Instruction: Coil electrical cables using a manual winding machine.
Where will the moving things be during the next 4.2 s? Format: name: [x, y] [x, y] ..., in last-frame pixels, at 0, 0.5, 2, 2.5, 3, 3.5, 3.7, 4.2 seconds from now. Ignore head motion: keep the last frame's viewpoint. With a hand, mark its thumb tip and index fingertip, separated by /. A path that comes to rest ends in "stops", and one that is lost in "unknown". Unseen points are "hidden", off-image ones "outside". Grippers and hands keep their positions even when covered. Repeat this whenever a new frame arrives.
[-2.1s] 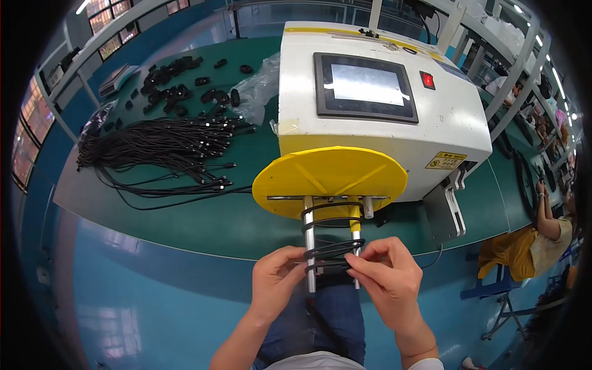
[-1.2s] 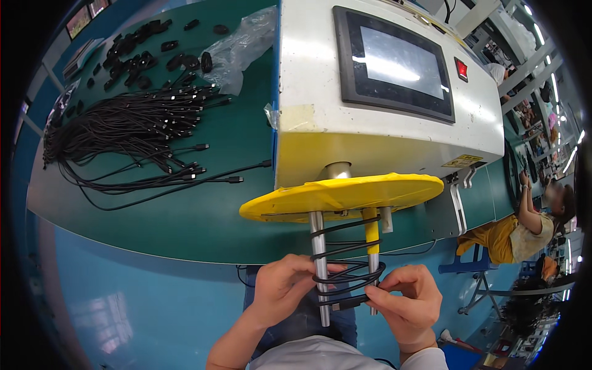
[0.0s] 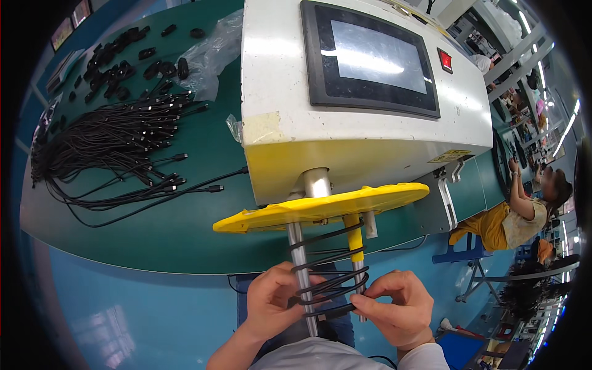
black electrical cable: [331, 279] [329, 277] [329, 280] [351, 273] [355, 276] [321, 269] [320, 265] [319, 264]
left hand: [312, 297]/[305, 285] [297, 303]/[292, 290] [311, 310]/[317, 298] [337, 289]/[338, 284] [339, 286]/[342, 281] [325, 315]/[341, 308] [321, 307]/[335, 302] [319, 300]/[332, 298]
right hand: [355, 310]/[349, 297] [354, 306]/[347, 296] [354, 306]/[347, 295] [343, 306]/[342, 297] [342, 304]/[343, 295] [349, 292]/[351, 280] [352, 270]/[354, 257] [352, 272]/[357, 265]

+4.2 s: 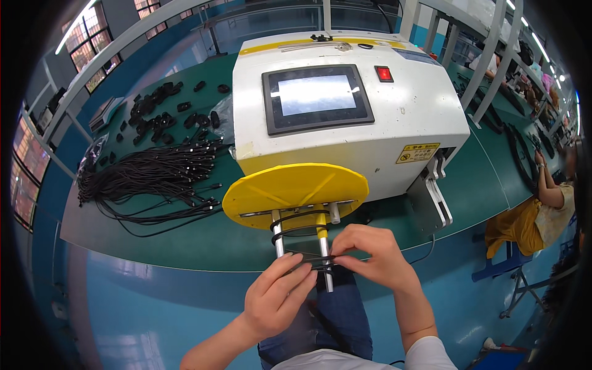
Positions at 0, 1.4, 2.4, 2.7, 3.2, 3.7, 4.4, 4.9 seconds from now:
black electrical cable: [305, 250] [281, 235] [318, 242] [322, 250] [326, 282] [304, 309] [304, 302] [311, 303]
left hand: [309, 284]/[313, 276] [313, 272]/[324, 221] [305, 253]/[302, 215] [312, 260]/[310, 233] [312, 293]/[316, 272] [322, 320]/[319, 310] [320, 311]/[315, 303] [324, 311]/[319, 301]
right hand: [337, 261]/[337, 251] [317, 252]/[305, 235] [320, 224]/[318, 215] [323, 245]/[317, 235] [335, 287]/[329, 278] [314, 312]/[311, 313] [330, 286]/[326, 284] [384, 208]/[382, 205]

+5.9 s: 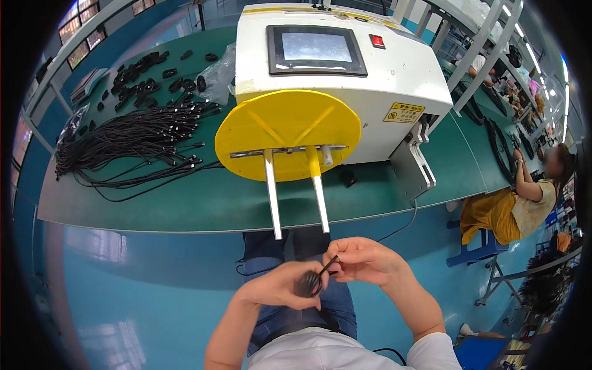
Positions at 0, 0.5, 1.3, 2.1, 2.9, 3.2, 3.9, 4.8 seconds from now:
black electrical cable: [309, 284] [292, 247] [297, 247] [312, 240] [321, 251] [320, 252] [310, 246] [298, 254]
left hand: [315, 300]/[324, 279] [300, 258]/[290, 245] [309, 255]/[293, 237] [300, 245]/[305, 226] [308, 270]/[304, 254] [318, 269]/[315, 255] [312, 261]/[302, 228] [301, 259]/[308, 246]
right hand: [338, 253]/[337, 258] [293, 278]/[286, 270] [300, 252]/[301, 248] [326, 235]/[325, 220] [337, 239]/[325, 222] [335, 241]/[322, 226] [319, 245]/[314, 231] [305, 257]/[305, 261]

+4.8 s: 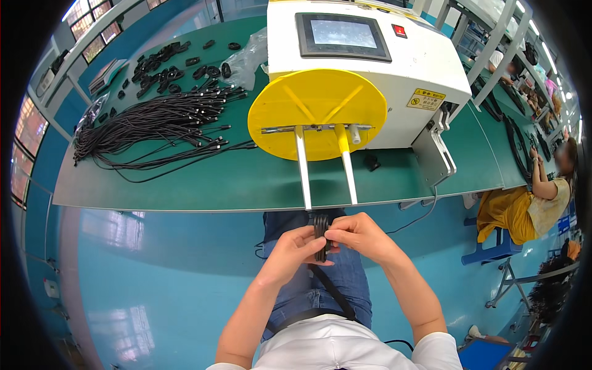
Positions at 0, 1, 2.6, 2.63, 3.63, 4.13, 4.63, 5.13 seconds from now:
black electrical cable: [320, 235] [287, 237] [224, 118] [217, 102] hidden hidden hidden hidden
black electrical cable: [144, 180] [144, 180] [144, 180] [144, 180] [146, 175] [123, 158] [87, 169] [165, 136]
left hand: [323, 239]/[330, 228] [258, 219]/[282, 209] [210, 120]/[225, 117] [202, 105]/[216, 106] [239, 158]/[234, 150] [127, 145]/[133, 141] [301, 194]/[308, 186] [305, 141]/[304, 137]
right hand: [328, 237]/[326, 242] [321, 229]/[313, 222] [302, 202]/[296, 191] [301, 203]/[295, 193] [304, 199]/[296, 191] [296, 210]/[288, 202] [397, 222]/[399, 196] [352, 166]/[353, 156]

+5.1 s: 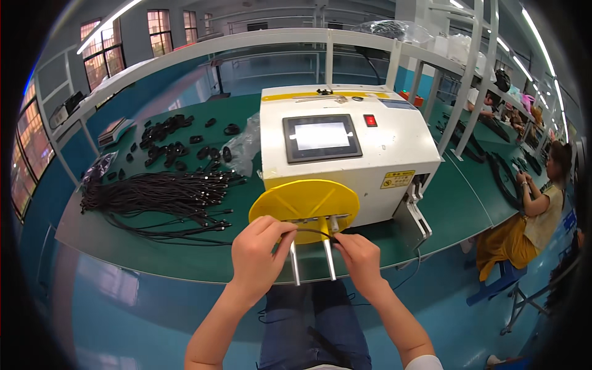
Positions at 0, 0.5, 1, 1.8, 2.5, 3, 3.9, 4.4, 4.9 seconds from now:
black electrical cable: [199, 245] [222, 242] [228, 247] [225, 256] [222, 250] stops
left hand: [293, 235]/[292, 232] [307, 220]/[305, 217] [298, 219]/[297, 215] [285, 214]/[285, 211] [219, 253]/[221, 248] [218, 252]/[220, 247] [225, 257]/[227, 252] [225, 257]/[227, 251] unknown
right hand: [336, 247]/[336, 239] [331, 235]/[332, 231] [331, 233]/[332, 227] [329, 234]/[331, 229] [334, 235]/[336, 232] [339, 233]/[339, 227] [332, 234]/[338, 231] [333, 235]/[338, 232] [342, 233]/[345, 228]

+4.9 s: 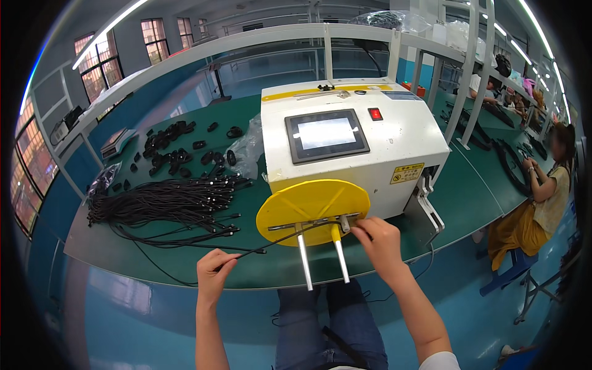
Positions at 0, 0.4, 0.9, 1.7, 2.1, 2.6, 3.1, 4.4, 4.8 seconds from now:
black electrical cable: [235, 256] [235, 255] [264, 265] [320, 249] [320, 252] [324, 258] [322, 260] [333, 256] [331, 257]
right hand: [353, 230]/[356, 225] [368, 228]/[368, 222] [369, 237]/[368, 232] [358, 262]/[353, 255] [342, 273]/[340, 264] [349, 271]/[343, 268] [348, 273]/[342, 267] [333, 235]/[330, 227] [329, 242]/[327, 232]

